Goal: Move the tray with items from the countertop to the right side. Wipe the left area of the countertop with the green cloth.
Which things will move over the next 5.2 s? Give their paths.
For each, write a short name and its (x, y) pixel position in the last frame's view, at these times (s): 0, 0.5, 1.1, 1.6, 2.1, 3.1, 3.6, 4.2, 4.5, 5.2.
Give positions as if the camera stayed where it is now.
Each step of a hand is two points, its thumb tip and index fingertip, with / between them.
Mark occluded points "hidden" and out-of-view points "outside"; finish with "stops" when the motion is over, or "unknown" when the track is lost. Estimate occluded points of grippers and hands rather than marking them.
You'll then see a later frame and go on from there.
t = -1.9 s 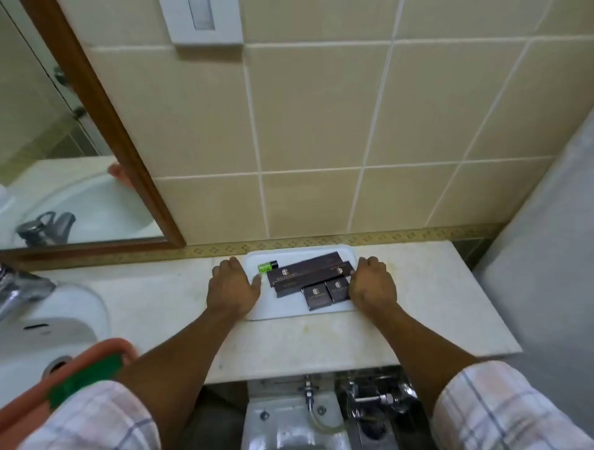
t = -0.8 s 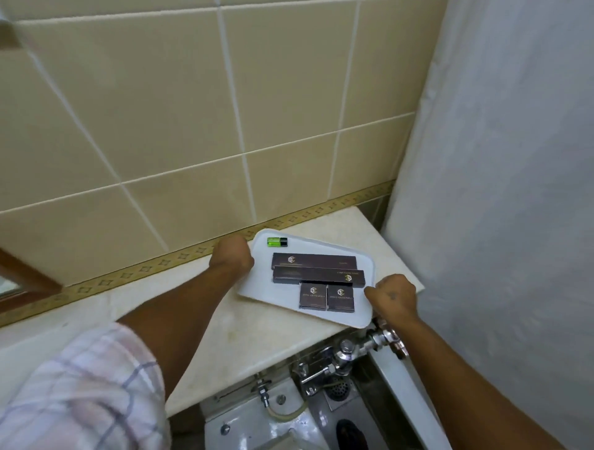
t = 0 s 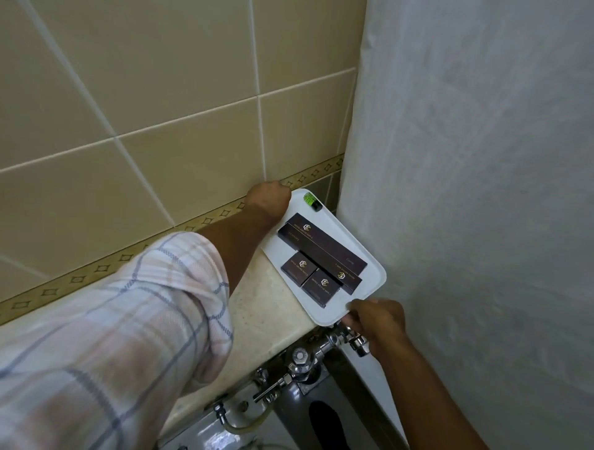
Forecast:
white tray with toiletries: (322, 257) (325, 245) stops
green cloth: hidden hidden outside outside outside (33, 387) (223, 274) (217, 276) (221, 275) (221, 277)
left hand: (271, 197)/(275, 197) (207, 247)/(196, 220) outside outside outside outside outside outside outside outside
right hand: (346, 308)/(352, 310) (279, 269)/(311, 249) outside outside outside outside (198, 265)/(195, 242) (180, 272)/(192, 238) (194, 271)/(197, 245) (198, 279)/(201, 247)

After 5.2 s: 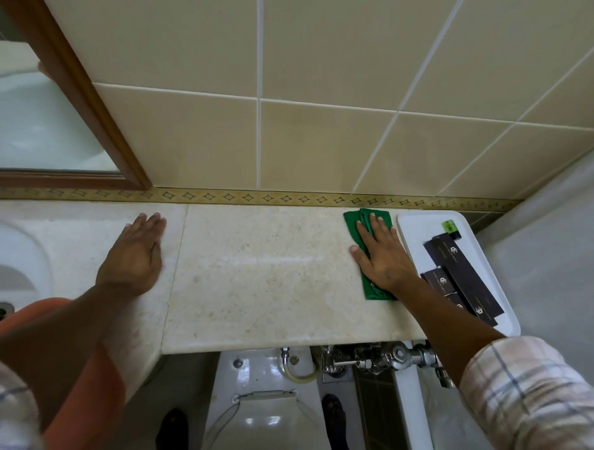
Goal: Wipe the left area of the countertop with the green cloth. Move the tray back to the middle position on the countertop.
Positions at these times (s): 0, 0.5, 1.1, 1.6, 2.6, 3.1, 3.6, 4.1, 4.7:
white tray with toiletries: (457, 274) (457, 274) (457, 274) (457, 274) (457, 274) (457, 274) (457, 274) (448, 280) (381, 267)
green cloth: (375, 254) (377, 299) (196, 318) (202, 261) (281, 267) (172, 254) (182, 236) stops
left hand: (158, 241)/(160, 220) (159, 240)/(161, 219) (156, 239)/(159, 215) (157, 239)/(160, 217) (157, 241)/(159, 219) (129, 227)/(145, 217) (296, 213)/(297, 204) (407, 211)/(406, 211) (299, 244)/(301, 245)
right hand: (355, 245)/(362, 220) (355, 289)/(365, 261) (157, 316)/(178, 277) (176, 249)/(186, 221) (260, 254)/(273, 229) (147, 246)/(159, 217) (455, 304)/(463, 296) (488, 341)/(486, 346) (459, 297)/(457, 295)

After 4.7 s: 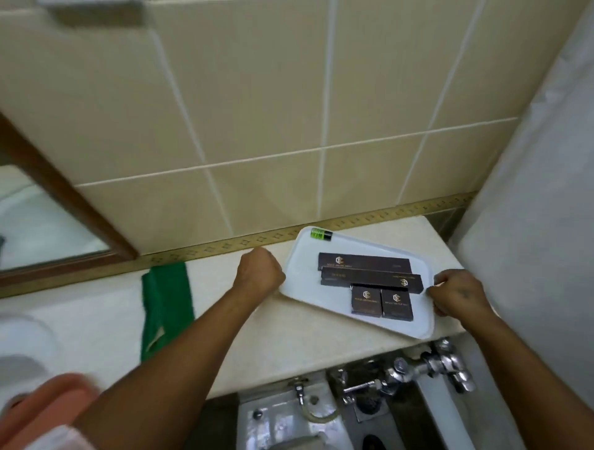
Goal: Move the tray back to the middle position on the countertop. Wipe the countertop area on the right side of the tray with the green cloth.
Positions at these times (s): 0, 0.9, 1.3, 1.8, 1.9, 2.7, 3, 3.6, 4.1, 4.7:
white tray with toiletries: (358, 282) (274, 280) stops
green cloth: (167, 311) (167, 313) (165, 314) (237, 391) (281, 395) (383, 267) (378, 270) (430, 248) (415, 301) (385, 279)
left hand: (273, 278)/(277, 277) (169, 268)/(159, 276) (172, 277)/(146, 283) (202, 377)/(187, 367) (248, 362)/(234, 351) (369, 303)/(393, 281) (346, 335)/(366, 312) (345, 334)/(362, 315) (345, 336)/(362, 315) (345, 331)/(363, 310)
right hand: (434, 294)/(431, 292) (272, 286)/(269, 286) (169, 343)/(183, 346) (283, 413)/(302, 416) (326, 413)/(345, 420) (410, 261)/(413, 256) (345, 256)/(350, 236) (412, 235)/(411, 220) (384, 291)/(379, 270) (357, 270)/(354, 251)

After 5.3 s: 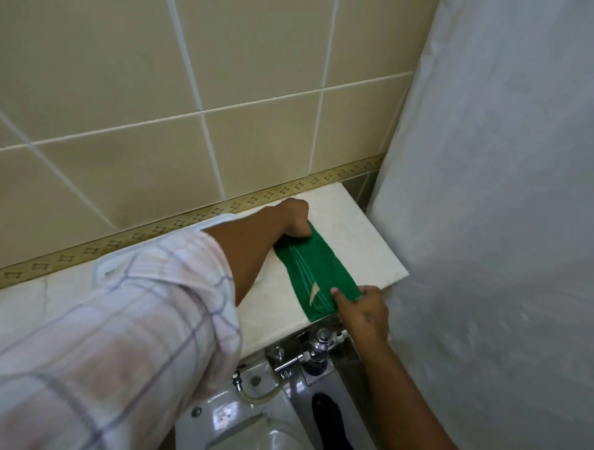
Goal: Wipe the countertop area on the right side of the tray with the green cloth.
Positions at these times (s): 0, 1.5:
green cloth: (315, 269) outside
left hand: (304, 233)/(298, 225) outside
right hand: (333, 290)/(347, 297) outside

